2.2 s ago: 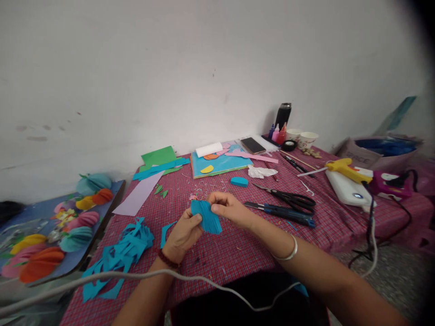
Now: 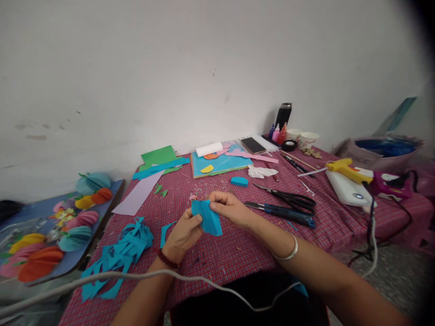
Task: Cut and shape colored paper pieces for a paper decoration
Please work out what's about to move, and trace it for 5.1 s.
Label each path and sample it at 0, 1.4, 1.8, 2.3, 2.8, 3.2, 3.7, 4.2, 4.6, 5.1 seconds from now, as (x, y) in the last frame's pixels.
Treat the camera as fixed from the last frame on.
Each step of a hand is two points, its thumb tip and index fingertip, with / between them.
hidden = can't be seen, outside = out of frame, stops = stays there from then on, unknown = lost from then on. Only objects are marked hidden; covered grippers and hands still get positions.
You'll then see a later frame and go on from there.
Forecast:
stack of blue paper half-circles: (206, 216) (207, 214) (207, 215) (208, 215) (207, 215) (208, 215) (208, 215) (208, 215) (209, 216) (205, 206)
left hand: (202, 216)/(204, 213) (204, 214)/(206, 213) (204, 214)/(206, 212) (204, 214)/(206, 213) (204, 215)/(206, 212) (204, 213)/(206, 212) (204, 213)/(207, 212) (204, 214)/(206, 212) (205, 213)/(208, 213) (211, 209)/(210, 208)
right hand: (209, 206)/(212, 209) (210, 206)/(211, 204) (211, 203)/(214, 208) (211, 205)/(212, 204) (210, 202)/(214, 207) (209, 203)/(210, 202) (210, 201)/(212, 205) (210, 203)/(213, 206) (209, 202)/(210, 203) (211, 197)/(214, 199)

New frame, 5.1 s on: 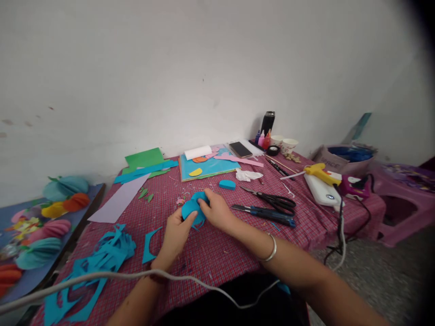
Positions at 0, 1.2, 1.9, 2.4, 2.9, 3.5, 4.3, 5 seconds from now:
stack of blue paper half-circles: (192, 210) hidden (194, 216) (194, 216) stops
right hand: (198, 201)/(201, 203) (194, 191)/(193, 203) (201, 209)/(202, 214) (198, 211)/(193, 196) (201, 213)/(202, 217) (197, 213)/(197, 207) (200, 214)/(200, 214) (200, 214)/(201, 217)

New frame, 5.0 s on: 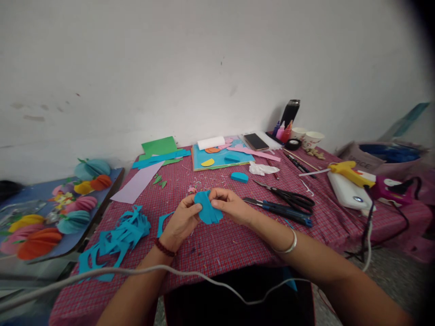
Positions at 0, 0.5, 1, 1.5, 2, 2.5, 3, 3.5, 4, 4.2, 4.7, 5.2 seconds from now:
right hand: (212, 203)/(213, 206) (212, 204)/(215, 207) (210, 202)/(208, 192) (212, 199)/(214, 205) (210, 198)/(211, 198) (211, 199)/(215, 205) (210, 196)/(215, 203) (211, 196)/(212, 199) (210, 196)/(213, 200) (209, 197)/(208, 188) (210, 197)/(215, 203) (210, 197)/(211, 192)

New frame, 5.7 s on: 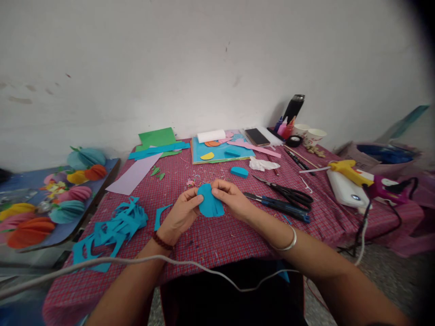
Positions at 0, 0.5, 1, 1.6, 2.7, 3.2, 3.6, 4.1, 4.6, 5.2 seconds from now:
stack of blue paper half-circles: (210, 200) (210, 201) (209, 199) (210, 200) (209, 199) (209, 199) (209, 200) (210, 200) (206, 195) (188, 181)
left hand: (204, 197)/(204, 198) (204, 197)/(203, 198) (204, 196)/(205, 197) (204, 197)/(204, 198) (203, 195)/(204, 196) (204, 196)/(205, 197) (204, 196)/(204, 197) (204, 196)/(205, 196) (206, 193)/(205, 195) (192, 180)/(187, 183)
right hand: (212, 190)/(216, 197) (212, 190)/(216, 197) (211, 190)/(212, 191) (211, 189)/(214, 195) (210, 191)/(213, 195) (210, 191)/(214, 196) (211, 190)/(212, 192) (210, 192)/(214, 194) (208, 192)/(207, 187) (213, 182)/(217, 184)

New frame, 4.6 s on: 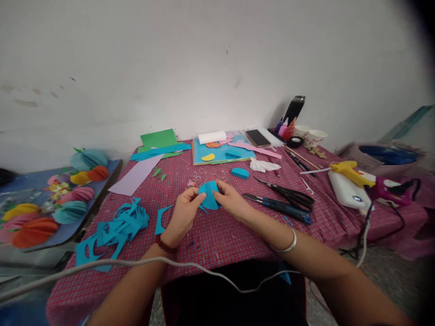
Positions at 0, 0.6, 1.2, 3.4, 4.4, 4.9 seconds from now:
stack of blue paper half-circles: (207, 196) (189, 182) (185, 187) stops
stack of blue paper half-circles: hidden (212, 185) (214, 184) (201, 148) stops
yellow paper half-circle: (208, 157) (208, 157) (208, 157) (181, 166) (181, 182) (182, 189)
left hand: (207, 194)/(206, 196) (193, 181)/(188, 184) (218, 176)/(221, 176) (190, 166)/(188, 163) unknown
right hand: (209, 193)/(207, 188) (214, 183)/(218, 185) (215, 184)/(213, 183) unknown

